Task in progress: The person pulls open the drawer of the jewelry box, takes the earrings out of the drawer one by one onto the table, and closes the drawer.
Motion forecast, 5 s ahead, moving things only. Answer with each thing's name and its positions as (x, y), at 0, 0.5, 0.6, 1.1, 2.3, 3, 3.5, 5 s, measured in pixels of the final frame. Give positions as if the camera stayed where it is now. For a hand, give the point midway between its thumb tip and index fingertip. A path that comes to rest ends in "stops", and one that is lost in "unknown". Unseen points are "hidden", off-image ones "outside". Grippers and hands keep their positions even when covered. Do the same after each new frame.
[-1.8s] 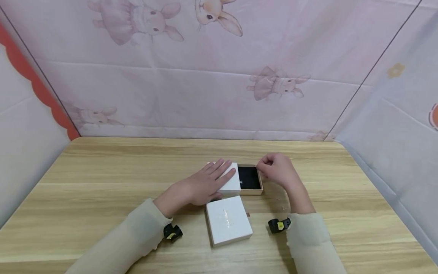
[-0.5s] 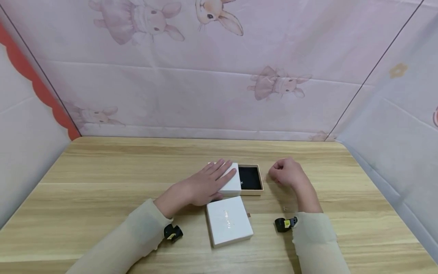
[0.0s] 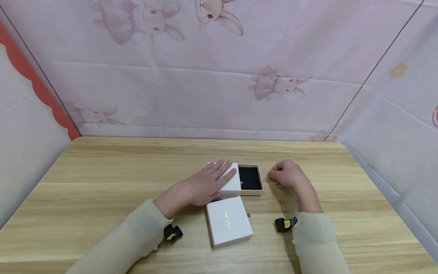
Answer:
right hand: (267, 175) (267, 176) (267, 176) (269, 170) (240, 184) (241, 184) (242, 183) (243, 180)

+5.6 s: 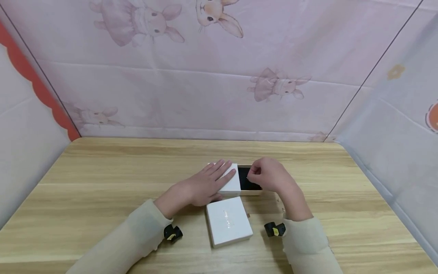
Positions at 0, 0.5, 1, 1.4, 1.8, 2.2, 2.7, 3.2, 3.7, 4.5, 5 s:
small earring: (247, 178) (254, 176) (260, 176) (262, 177) (265, 178) (267, 178) (270, 179) (271, 180) (271, 182) (270, 182) hidden
right hand: (248, 178) (255, 176) (260, 175) (262, 175) (265, 176) (267, 177) (271, 178) (272, 180) (271, 181) (270, 183) (267, 179)

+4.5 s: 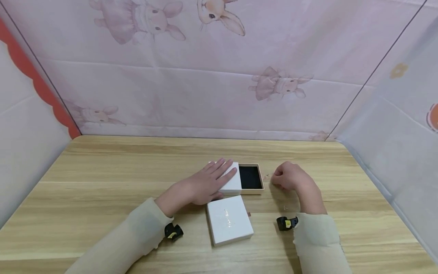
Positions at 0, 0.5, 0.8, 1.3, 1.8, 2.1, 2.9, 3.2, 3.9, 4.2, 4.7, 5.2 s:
right hand: (271, 182) (267, 178) (263, 179) (263, 181) (263, 181) (263, 180) (261, 181) (261, 181) (260, 181) stops

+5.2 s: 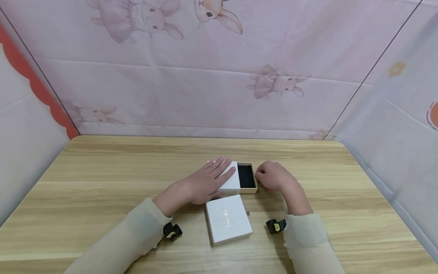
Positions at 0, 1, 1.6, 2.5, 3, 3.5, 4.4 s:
right hand: (256, 179) (252, 179) (251, 182) (249, 182) (248, 182) stops

